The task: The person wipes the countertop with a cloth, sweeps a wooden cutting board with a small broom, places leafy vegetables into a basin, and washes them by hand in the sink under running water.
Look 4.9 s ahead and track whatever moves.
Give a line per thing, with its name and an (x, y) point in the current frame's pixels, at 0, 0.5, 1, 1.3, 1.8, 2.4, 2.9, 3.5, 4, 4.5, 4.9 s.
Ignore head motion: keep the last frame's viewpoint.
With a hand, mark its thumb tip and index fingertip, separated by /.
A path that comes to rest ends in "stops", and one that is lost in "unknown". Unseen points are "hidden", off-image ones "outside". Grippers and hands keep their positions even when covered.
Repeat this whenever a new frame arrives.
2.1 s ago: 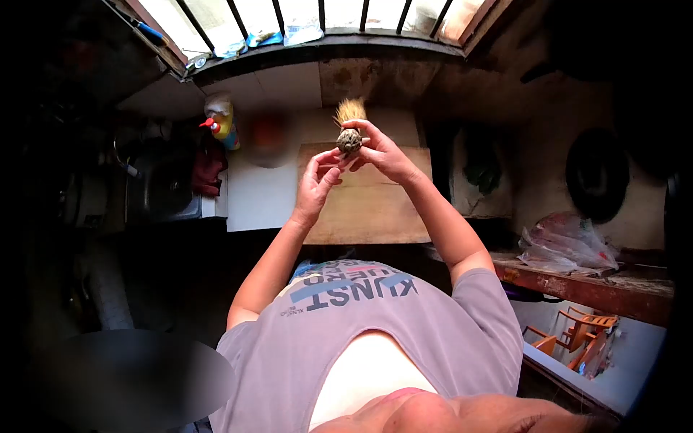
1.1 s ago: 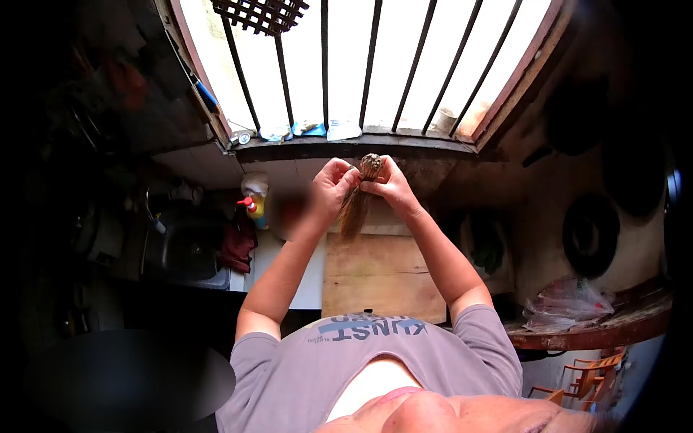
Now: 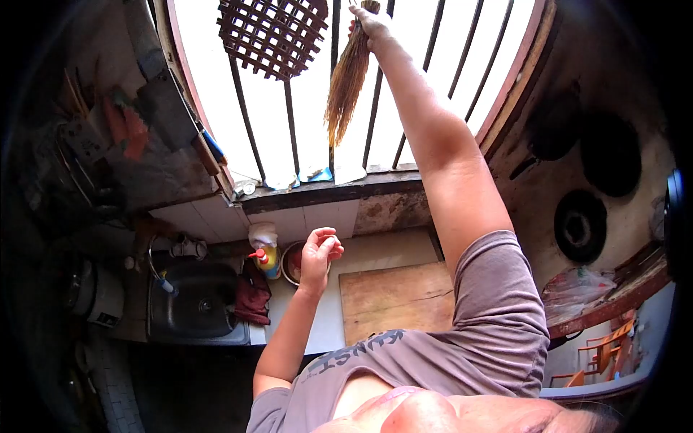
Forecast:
bamboo pot brush: (349, 70) (341, 91) stops
wooden cutting board: (398, 304) (398, 304) (400, 310) (401, 308) (405, 292) (416, 299) stops
purple towel: hidden hidden (527, 353) (527, 353) (527, 353) (527, 353) (527, 353) (531, 374) (546, 365) (552, 374) (566, 384)
left hand: (333, 239)/(333, 231) (348, 276)/(349, 271) (348, 352)/(341, 344) (355, 350)/(348, 345) (358, 335)/(346, 328) (427, 339)/(427, 340) (477, 360)/(478, 360) (529, 377)/(533, 364) (523, 353)/(521, 363) (532, 373)/(541, 354) (534, 392)/(544, 376)
right hand: (352, 6)/(357, 13) (375, 118)/(379, 107) (452, 333)/(460, 334) (447, 329)/(456, 332) (442, 316)/(450, 315) (498, 368)/(498, 369) (515, 370)/(517, 371) (534, 376)/(526, 373) (531, 367)/(527, 369) (535, 376)/(536, 364) (543, 380)/(537, 365)

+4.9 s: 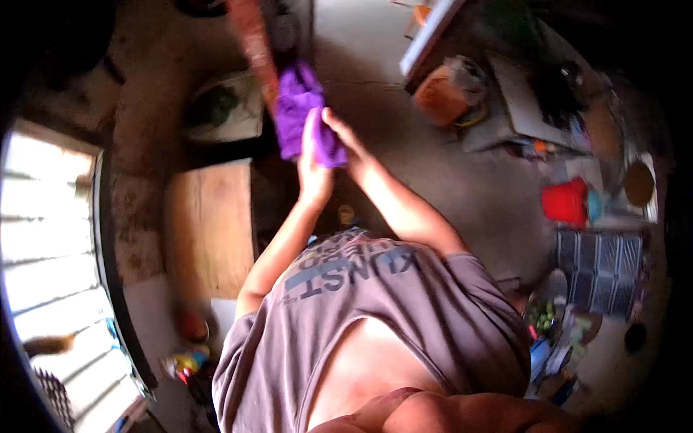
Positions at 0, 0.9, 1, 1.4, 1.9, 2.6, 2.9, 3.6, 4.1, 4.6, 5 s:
purple towel: (303, 114) (619, 187) hidden hidden hidden hidden hidden hidden hidden hidden hidden
left hand: (332, 139)/(314, 111) (619, 279)/(627, 257) (639, 286)/(648, 269) (627, 293)/(633, 291) (617, 281)/(621, 283) (611, 272)/(613, 276) (595, 328)/(595, 333) (461, 421)/(459, 426) outside outside (484, 417)/(484, 414)
right hand: (327, 109)/(303, 111) (402, 234)/(400, 237) (419, 248)/(416, 250) (456, 279)/(453, 281) (461, 276)/(457, 277) (484, 288)/(480, 286) (444, 313)/(441, 312) (403, 375)/(401, 372) (393, 403)/(390, 400) outside outside

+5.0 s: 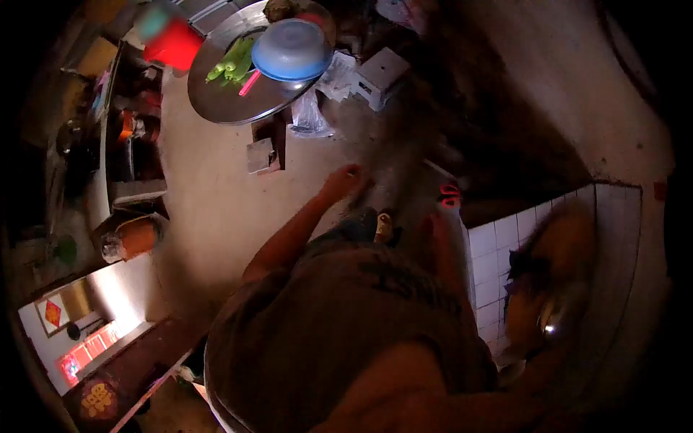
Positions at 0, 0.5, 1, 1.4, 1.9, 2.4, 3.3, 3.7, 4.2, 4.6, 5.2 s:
translucent blue plastic basin: (292, 49) (292, 49) (291, 46) (306, 25) (351, 26) (400, 60) (478, 181) (475, 213) (471, 239) (430, 291) (366, 397)
bunch of dark purple leaves: (525, 276) (525, 276) (525, 276) (525, 276) (525, 276) (525, 276) (525, 276) (531, 276) (506, 266) (432, 333) (361, 396)
left hand: (358, 177)/(359, 170) (282, 86)/(283, 86) (284, 68)/(284, 70) (305, 38)/(300, 40) (351, 37)/(350, 28) (336, 68)/(335, 63) (437, 183)/(454, 169) (447, 220)/(463, 211) (441, 251)/(451, 243) (384, 288)/(395, 289) (361, 392)/(371, 387)
right hand: (431, 216)/(425, 217) (389, 170)/(387, 172) (331, 88)/(331, 89) (321, 49)/(325, 43) (357, 63)/(363, 55) (405, 97)/(413, 93) (524, 279)/(544, 290) (534, 287)/(551, 285) (505, 294)/(531, 292) (424, 351)/(445, 353) (341, 432)/(345, 432)

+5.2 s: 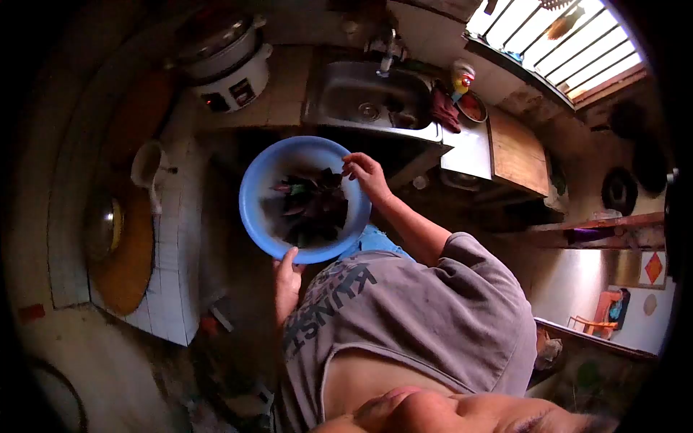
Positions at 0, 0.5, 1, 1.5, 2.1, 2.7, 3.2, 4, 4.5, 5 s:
translucent blue plastic basin: (305, 199) (336, 108) (333, 98) (323, 97) (341, 94) (365, 99) (366, 103) (370, 97) stops
bunch of dark purple leaves: (311, 206) (346, 110) (340, 99) (330, 97) (347, 93) (367, 101) (369, 105) (373, 98) hidden hidden
gray dishrag: (402, 119) (402, 119) (402, 119) (402, 119) (403, 122) hidden hidden hidden hidden (420, 94)
left hand: (293, 250)/(284, 241) (321, 133)/(314, 130) (319, 112)/(308, 112) (303, 110)/(296, 111) (321, 103)/(314, 104) (345, 104)/(338, 105) (343, 115)/(330, 102) (357, 105)/(356, 93) (379, 83)/(382, 73) (378, 78)/(378, 73)
right hand: (349, 166)/(344, 161) (409, 63)/(408, 62) (408, 44)/(406, 45) (398, 100)/(397, 100) (397, 126)/(398, 126) (402, 110)/(403, 106) (402, 112)/(406, 108) (386, 111)/(384, 111) (382, 90)/(381, 87) (388, 85)/(389, 83)

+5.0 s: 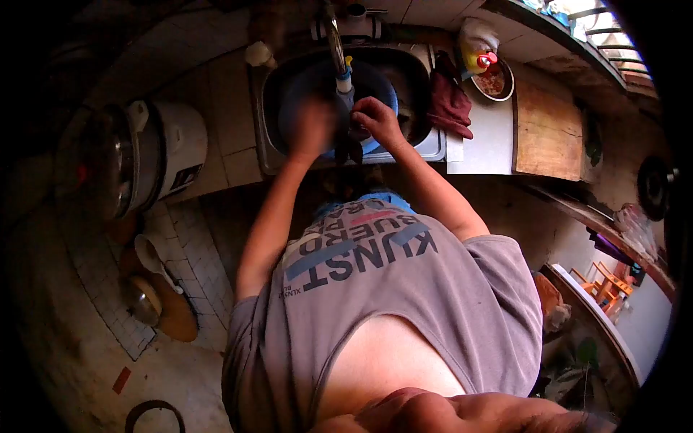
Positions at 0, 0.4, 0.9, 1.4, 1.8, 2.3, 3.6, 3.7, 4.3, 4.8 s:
purple leaf sprig with stem: (349, 141) (347, 140) (348, 139) (357, 139) (361, 131) (360, 129) (354, 128) (356, 132) (360, 148) (356, 148)
left hand: (333, 120)/(332, 112) (334, 125)/(334, 118) (331, 117)/(330, 116) (327, 109)/(334, 104) (358, 127)/(351, 124) (345, 121)/(348, 123) (343, 116)/(349, 115) (348, 118)/(353, 122) (367, 137)/(369, 134) (358, 142)/(355, 134)
right hand: (354, 117)/(355, 110) (355, 116)/(356, 110) (357, 116)/(358, 112) (376, 102)/(374, 102) (375, 103)/(373, 102) (375, 103)/(373, 103) (376, 111)/(367, 106) (374, 113)/(366, 109) (367, 130)/(365, 130) (362, 133)/(361, 132)

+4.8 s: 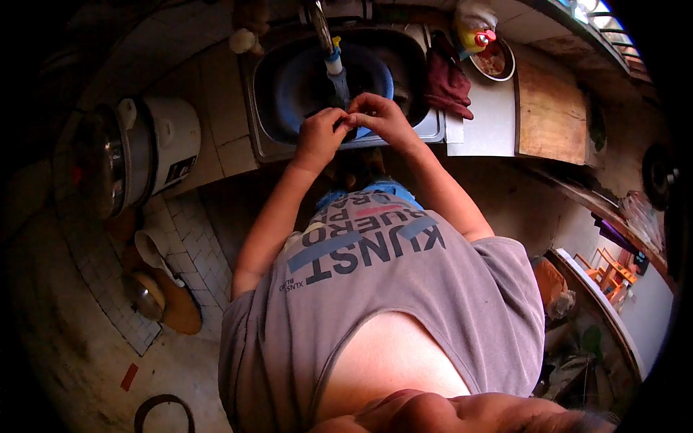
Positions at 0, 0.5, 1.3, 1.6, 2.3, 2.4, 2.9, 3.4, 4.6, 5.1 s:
purple leaf sprig with stem: (348, 130) (353, 147) (340, 153) (388, 173) (346, 165) (347, 164) (355, 159) (360, 166) (369, 169) hidden
left hand: (349, 124)/(346, 115) (351, 139)/(351, 136) (337, 144)/(339, 143) (293, 134)/(296, 135) (333, 148)/(337, 150) (340, 153)/(343, 156) (355, 155)/(357, 156) (360, 162)/(360, 155) (328, 135)/(332, 143) (317, 101)/(313, 91)
right hand: (352, 114)/(352, 113) (357, 126)/(354, 130) (349, 140)/(349, 141) (401, 164)/(397, 166) (366, 155)/(362, 157) (364, 152)/(360, 154) (368, 141)/(362, 142) (368, 149)/(366, 152) (382, 164)/(379, 165) (361, 147)/(360, 142)

